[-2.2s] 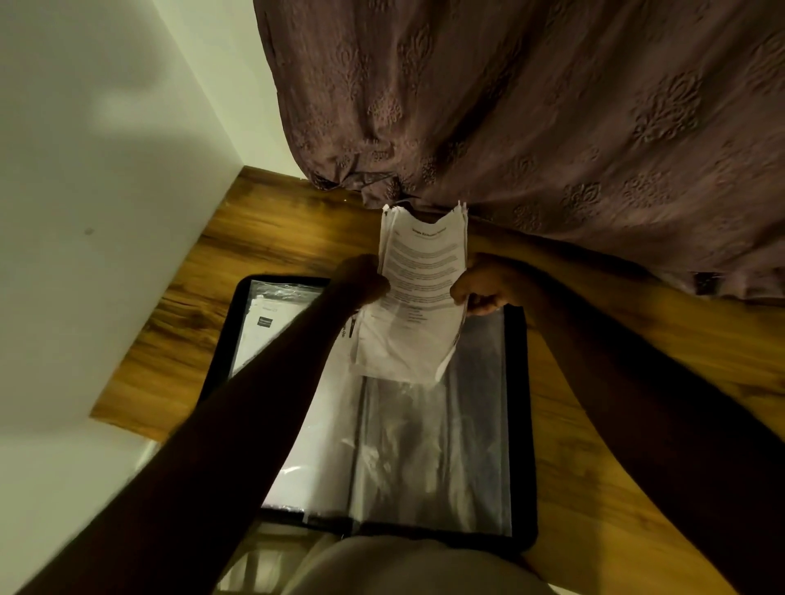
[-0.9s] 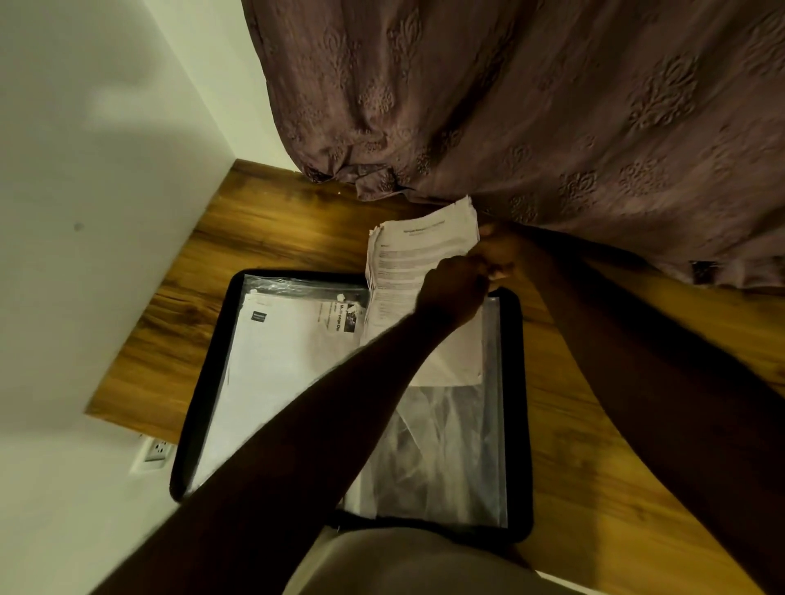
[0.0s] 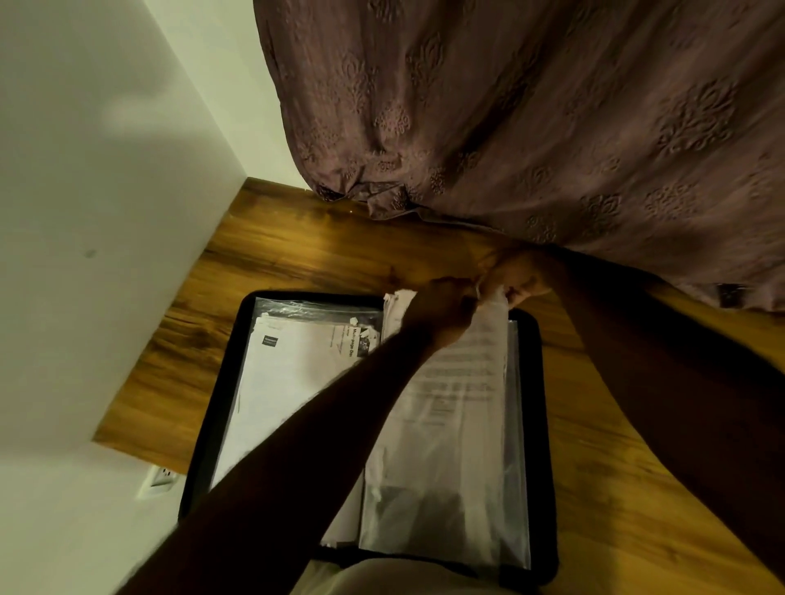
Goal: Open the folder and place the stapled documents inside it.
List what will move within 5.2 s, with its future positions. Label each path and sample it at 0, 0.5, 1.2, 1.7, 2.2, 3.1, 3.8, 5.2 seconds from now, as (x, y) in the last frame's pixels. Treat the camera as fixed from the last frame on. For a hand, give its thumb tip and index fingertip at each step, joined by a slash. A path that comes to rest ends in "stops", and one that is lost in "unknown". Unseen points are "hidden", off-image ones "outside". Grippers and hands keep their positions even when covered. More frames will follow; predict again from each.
stapled white printed documents: (442, 390) (442, 409) (443, 437) (443, 437) (443, 437) (443, 437) (443, 437) hidden
black zippered folder with white label: (373, 423) (373, 423) (373, 423) (373, 423) (373, 424) (373, 426) (365, 426) (408, 398)

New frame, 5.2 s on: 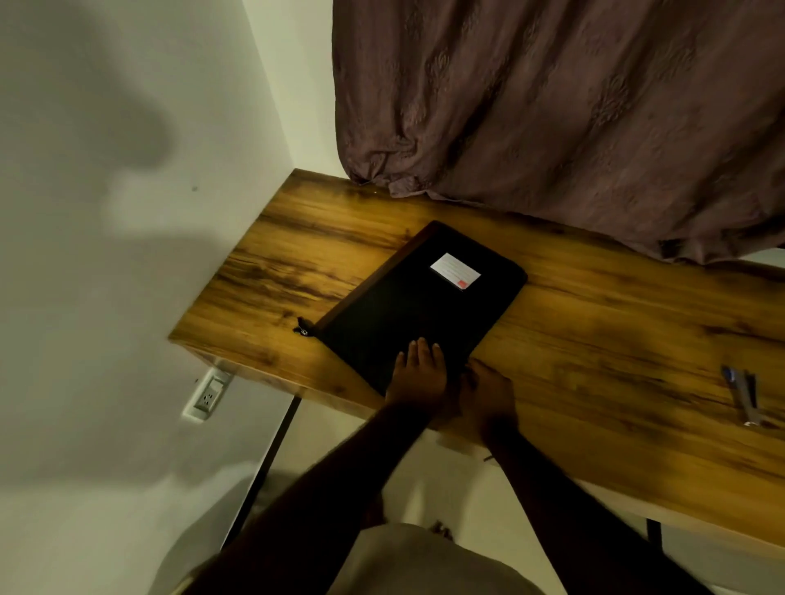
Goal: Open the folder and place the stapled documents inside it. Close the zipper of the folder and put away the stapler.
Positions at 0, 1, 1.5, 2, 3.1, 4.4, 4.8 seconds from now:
black zippered folder with white label: (420, 307) (409, 297) (412, 285) (407, 271) stops
left hand: (433, 386)/(426, 391) (401, 336)/(400, 312) (293, 335)/(298, 338) (337, 354)/(331, 357) (331, 348)/(333, 352) (323, 340)/(320, 342) (327, 347)/(322, 340)
right hand: (461, 369)/(459, 363) (432, 324)/(461, 292) (382, 367)/(385, 325) (362, 356)/(368, 348) (346, 347)/(345, 349) (353, 345)/(362, 353) (352, 351)/(363, 358)

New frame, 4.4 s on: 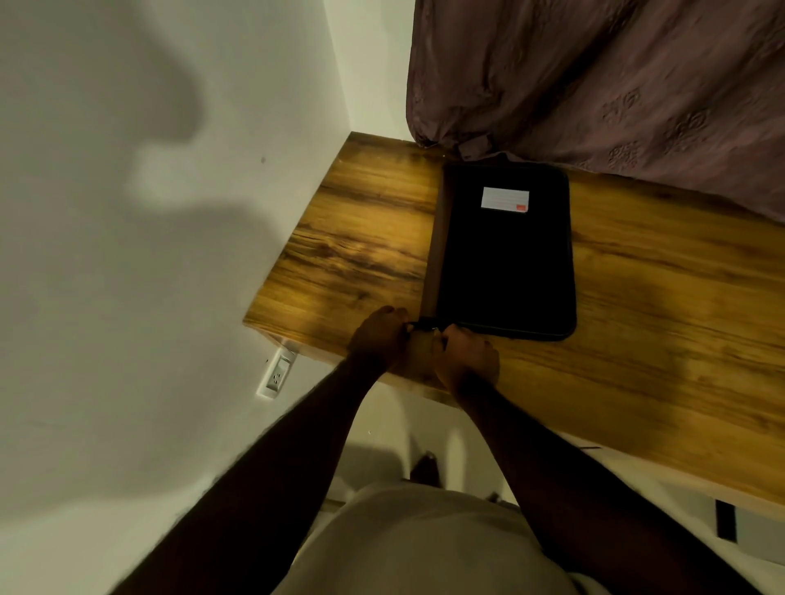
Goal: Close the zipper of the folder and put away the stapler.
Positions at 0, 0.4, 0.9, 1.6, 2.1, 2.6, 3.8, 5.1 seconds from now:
black zippered folder with white label: (503, 248) (504, 246) (503, 246) (499, 250) (501, 253) (502, 251) (492, 267) (471, 288)
left hand: (408, 325)/(402, 326) (412, 332)/(403, 324) (429, 334)/(410, 326) (408, 317)/(395, 316) (533, 362)/(536, 317) (528, 362)/(530, 316) (502, 374)/(498, 306) (567, 328)/(536, 285)
right hand: (441, 331)/(448, 338) (439, 337)/(448, 343) (450, 329)/(461, 342) (536, 353)/(542, 365) (550, 357)/(553, 366) (577, 314)/(582, 316) (575, 304)/(581, 313) (607, 297)/(611, 300)

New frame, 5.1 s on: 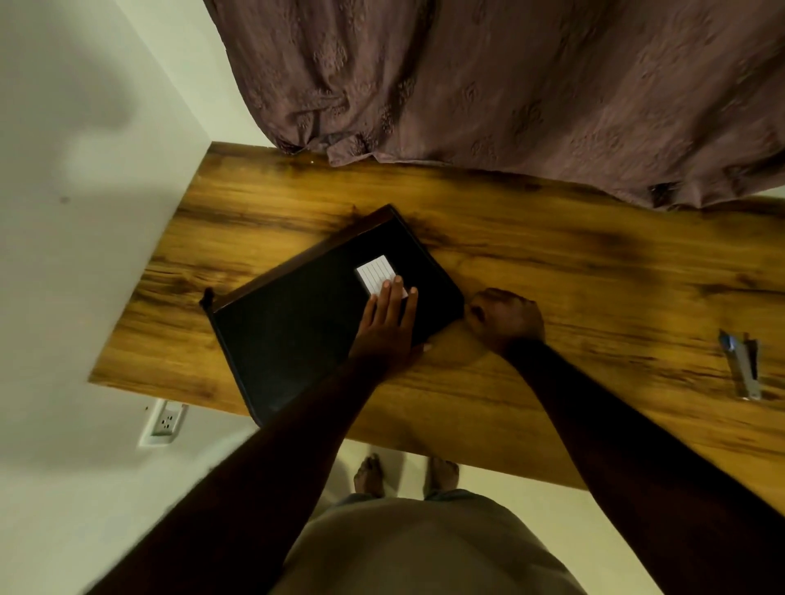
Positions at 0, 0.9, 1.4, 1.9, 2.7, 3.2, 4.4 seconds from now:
black zippered folder with white label: (334, 313) (334, 307) (338, 312) (341, 314) (337, 311) (330, 312) (223, 296)
left hand: (431, 344)/(406, 298) (416, 315)/(401, 253) (413, 312)/(401, 250) (412, 313)/(400, 253) (318, 278)/(280, 245) (282, 282)/(245, 284) (265, 277)/(237, 254)
right hand: (469, 306)/(476, 308) (429, 230)/(434, 237) (385, 200)/(390, 199) (370, 191)/(376, 195) (421, 272)/(442, 268) (377, 305)/(405, 303) (331, 288)/(348, 256)

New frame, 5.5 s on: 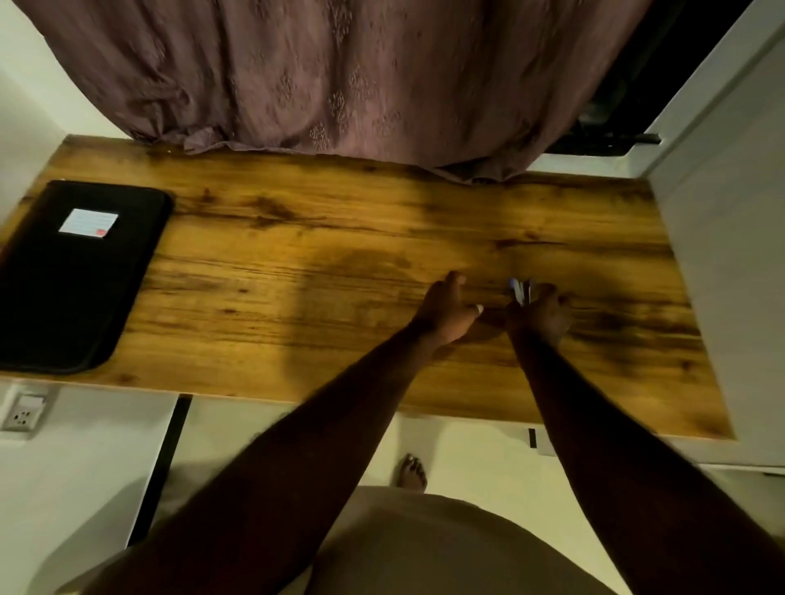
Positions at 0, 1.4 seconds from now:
small blue and silver stapler: (522, 296) (182, 226)
left hand: (480, 308)/(460, 279) (135, 225)/(129, 205)
right hand: (514, 299)/(537, 294) (176, 232)/(192, 219)

